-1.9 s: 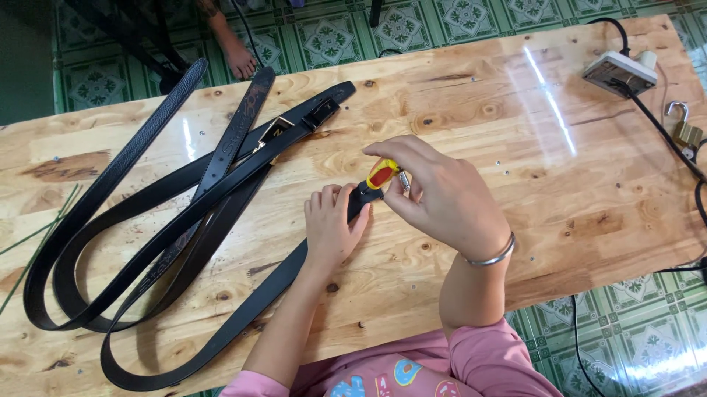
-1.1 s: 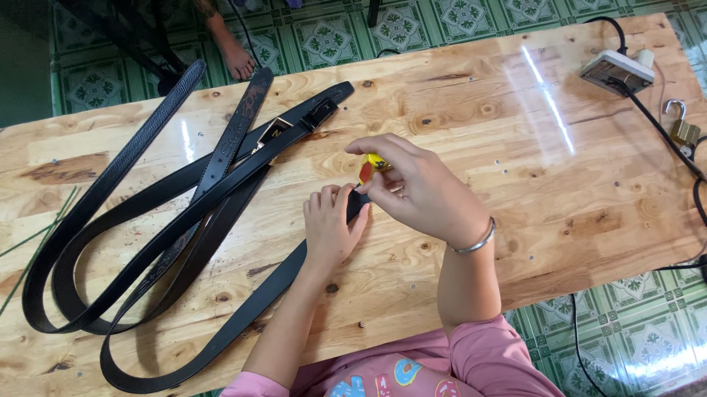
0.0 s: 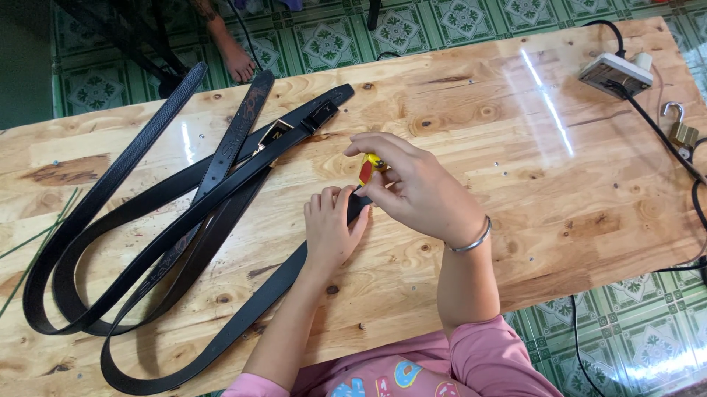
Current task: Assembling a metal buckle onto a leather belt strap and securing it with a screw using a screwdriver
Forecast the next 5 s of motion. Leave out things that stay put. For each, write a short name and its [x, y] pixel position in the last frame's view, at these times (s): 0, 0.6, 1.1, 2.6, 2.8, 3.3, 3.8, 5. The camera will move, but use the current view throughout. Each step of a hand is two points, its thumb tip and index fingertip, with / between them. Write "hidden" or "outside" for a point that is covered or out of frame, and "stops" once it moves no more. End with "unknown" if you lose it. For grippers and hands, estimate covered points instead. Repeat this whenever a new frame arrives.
right hand: [371, 180]/[348, 156] [376, 167]/[366, 143] [374, 174]/[382, 147] [399, 169]/[377, 133] [394, 169]/[374, 139] [381, 171]/[375, 148] [381, 175]/[374, 140] [381, 181]/[383, 157]

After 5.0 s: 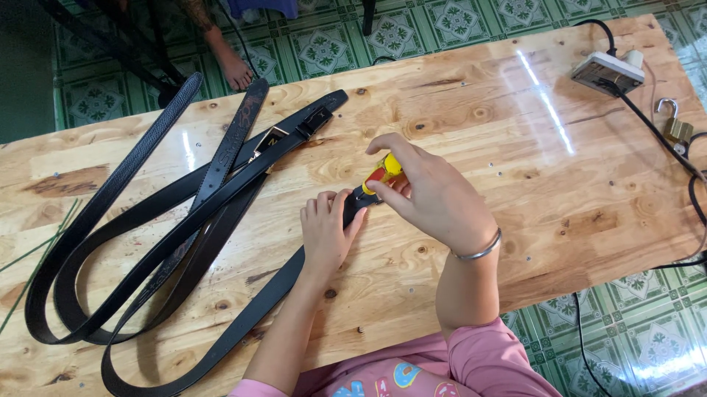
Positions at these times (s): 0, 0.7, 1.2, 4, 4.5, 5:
right hand: [371, 184]/[372, 161] [374, 182]/[370, 144] [378, 178]/[365, 134] [381, 177]/[366, 141] [387, 181]/[373, 145] [379, 180]/[370, 150]

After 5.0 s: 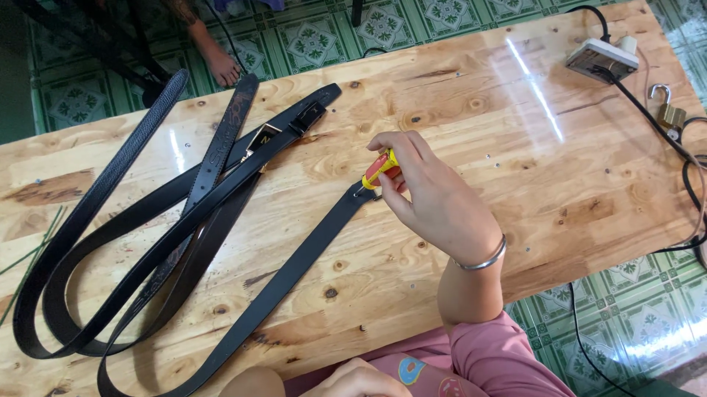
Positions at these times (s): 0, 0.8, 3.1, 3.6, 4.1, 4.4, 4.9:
left hand: outside/[408, 396] [369, 296]/[392, 287] outside unknown
right hand: [381, 181]/[372, 149] [384, 177]/[375, 155] [391, 180]/[376, 142] [380, 182]/[366, 158] [388, 176]/[372, 144] [374, 184]/[364, 170] [374, 187]/[365, 160]

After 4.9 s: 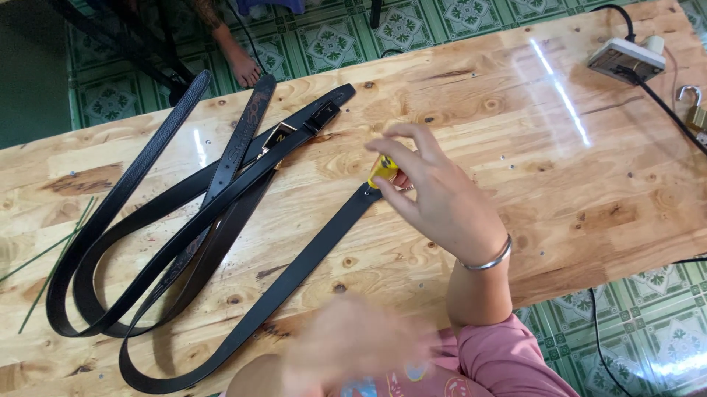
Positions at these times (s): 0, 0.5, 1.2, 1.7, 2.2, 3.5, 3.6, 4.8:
left hand: [418, 356]/[422, 347] [378, 210]/[362, 182] [385, 200]/[367, 181] [381, 204]/[367, 187] [368, 204]/[360, 190] stops
right hand: [376, 180]/[368, 153] [386, 181]/[373, 149] [368, 181]/[367, 141] [368, 185]/[383, 158] [380, 166]/[382, 140] [388, 181]/[377, 142] [387, 181]/[379, 143] [350, 177]/[370, 140]

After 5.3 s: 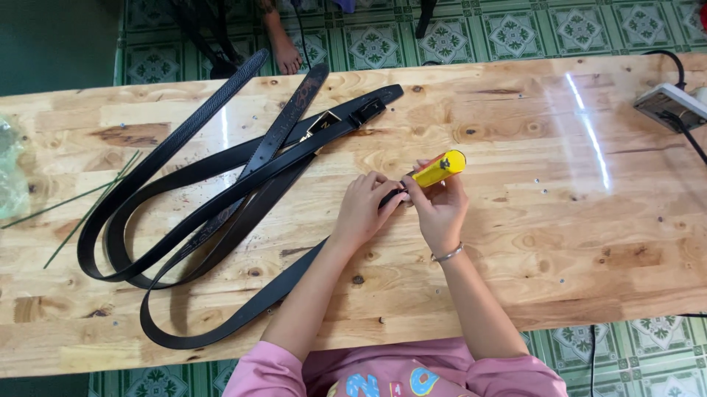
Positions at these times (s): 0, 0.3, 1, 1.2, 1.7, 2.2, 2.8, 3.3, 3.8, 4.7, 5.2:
right hand: [407, 180]/[427, 165] [412, 183]/[428, 163] [408, 182]/[430, 158] [402, 190]/[407, 174] [409, 187]/[408, 179] [411, 189]/[412, 191] [399, 182]/[417, 183] [408, 191]/[411, 183] [407, 191]/[408, 184] [405, 190]/[408, 181] [405, 194]/[404, 179]

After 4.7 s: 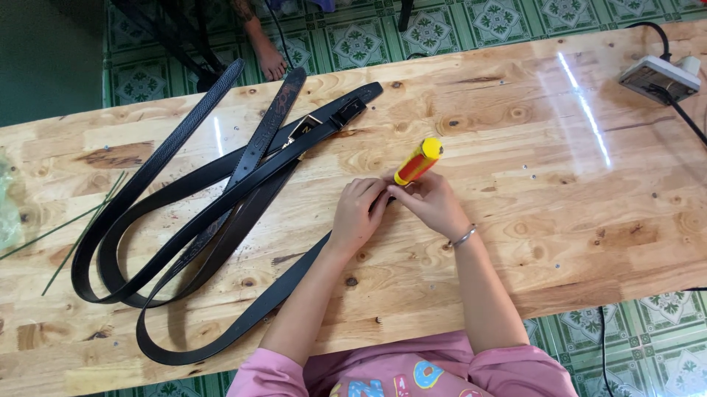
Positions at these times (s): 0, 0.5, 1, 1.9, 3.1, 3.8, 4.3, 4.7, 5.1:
right hand: [388, 189]/[390, 180] [389, 192]/[387, 178] [392, 189]/[391, 179] [394, 189]/[396, 180] [391, 190]/[394, 177] [388, 189]/[388, 179] [387, 185]/[387, 168] [395, 186]/[395, 160] [388, 184]/[394, 169]

